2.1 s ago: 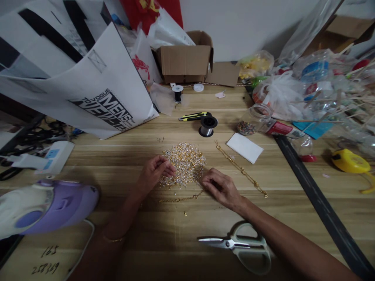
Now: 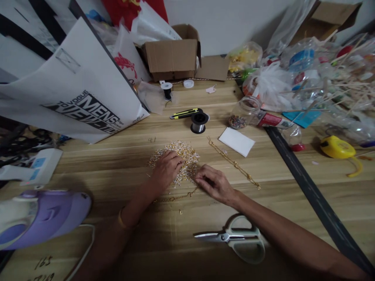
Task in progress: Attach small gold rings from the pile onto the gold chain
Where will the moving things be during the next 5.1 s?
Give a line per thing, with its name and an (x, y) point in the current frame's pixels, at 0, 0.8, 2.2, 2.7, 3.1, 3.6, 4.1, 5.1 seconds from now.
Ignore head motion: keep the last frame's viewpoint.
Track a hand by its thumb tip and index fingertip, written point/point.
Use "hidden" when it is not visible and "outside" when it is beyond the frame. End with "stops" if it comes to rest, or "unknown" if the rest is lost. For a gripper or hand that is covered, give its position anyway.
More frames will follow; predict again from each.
left hand: (183, 163)/(183, 166) (175, 163)/(175, 164) (175, 166)/(177, 165) (173, 163)/(172, 165) (173, 159)/(168, 161) (170, 156)/(166, 159) (167, 155)/(163, 157) (166, 153)/(161, 155)

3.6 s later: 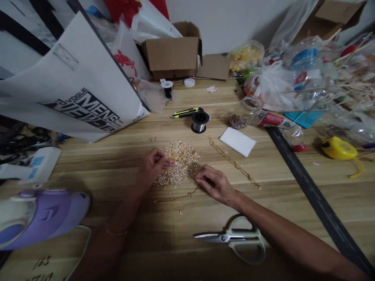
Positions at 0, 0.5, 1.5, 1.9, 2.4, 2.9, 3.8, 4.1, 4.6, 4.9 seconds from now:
left hand: (171, 156)/(166, 159) (167, 154)/(163, 157) (166, 153)/(161, 154) (174, 162)/(173, 163) (180, 165)/(181, 168) (172, 163)/(173, 163) (179, 166)/(181, 168) stops

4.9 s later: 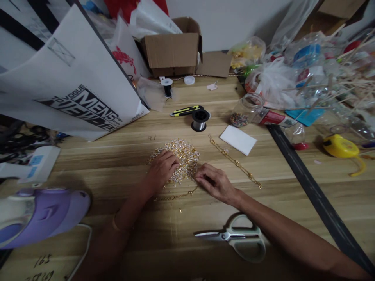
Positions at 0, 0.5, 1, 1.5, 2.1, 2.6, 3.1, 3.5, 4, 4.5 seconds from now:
small gold ring: hidden (176, 160) (182, 168) (186, 175) (187, 177) (187, 177) (190, 177) (189, 175) (190, 175) (192, 176)
left hand: (179, 163)/(178, 167) (176, 162)/(175, 162) (182, 170)/(181, 171) (184, 178)/(187, 180) (185, 179)/(186, 183) (186, 179)/(188, 181) (189, 180)/(190, 181) (188, 177)/(190, 177) (192, 177)/(190, 175) (193, 177)/(190, 173)
right hand: (198, 180)/(198, 182) (198, 180)/(197, 182) (199, 177)/(199, 179) (202, 173)/(202, 175) (201, 173)/(202, 175) (201, 173)/(202, 175) (201, 173)/(201, 176) (201, 173)/(201, 176) (200, 175)/(200, 177) (200, 176)/(199, 179)

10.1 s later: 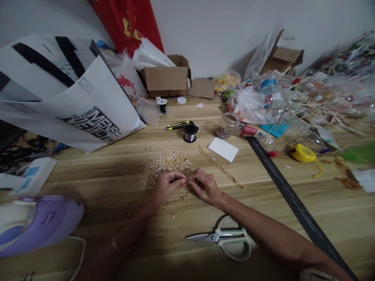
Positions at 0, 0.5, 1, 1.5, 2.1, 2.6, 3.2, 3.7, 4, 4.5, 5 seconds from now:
left hand: (186, 181)/(186, 180) (186, 181)/(186, 183) (187, 178)/(187, 179) (189, 190)/(188, 187) (191, 189)/(191, 189) (192, 186)/(191, 189) (190, 182)/(189, 184) (189, 182)/(185, 181) (188, 178)/(184, 177) (190, 180)/(187, 185) (190, 186)/(186, 186)
right hand: (190, 183)/(189, 184) (192, 178)/(191, 182) (189, 184)/(188, 180) (195, 172)/(195, 175) (196, 170)/(197, 172) (196, 169)/(197, 171) stops

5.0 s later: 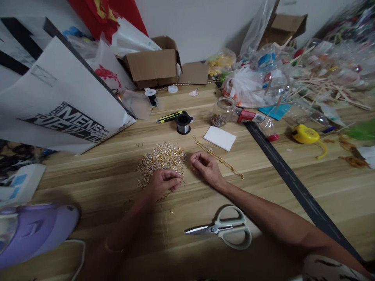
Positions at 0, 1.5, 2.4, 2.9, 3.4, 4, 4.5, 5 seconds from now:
thin gold chain with charms: hidden hidden hidden hidden hidden (168, 200) (167, 206) (166, 209)
left hand: (184, 181)/(181, 181) (184, 178)/(181, 180) (184, 176)/(180, 180) (183, 176)/(180, 180) (180, 173)/(183, 176) (183, 177)/(182, 178) (182, 187)/(181, 192) (182, 190)/(180, 197)
right hand: (192, 160)/(192, 163) (191, 161)/(192, 163) (191, 161)/(192, 164) (191, 161)/(192, 163) (191, 161)/(192, 164) (191, 166)/(191, 168) (185, 175)/(186, 176) (181, 185)/(181, 185)

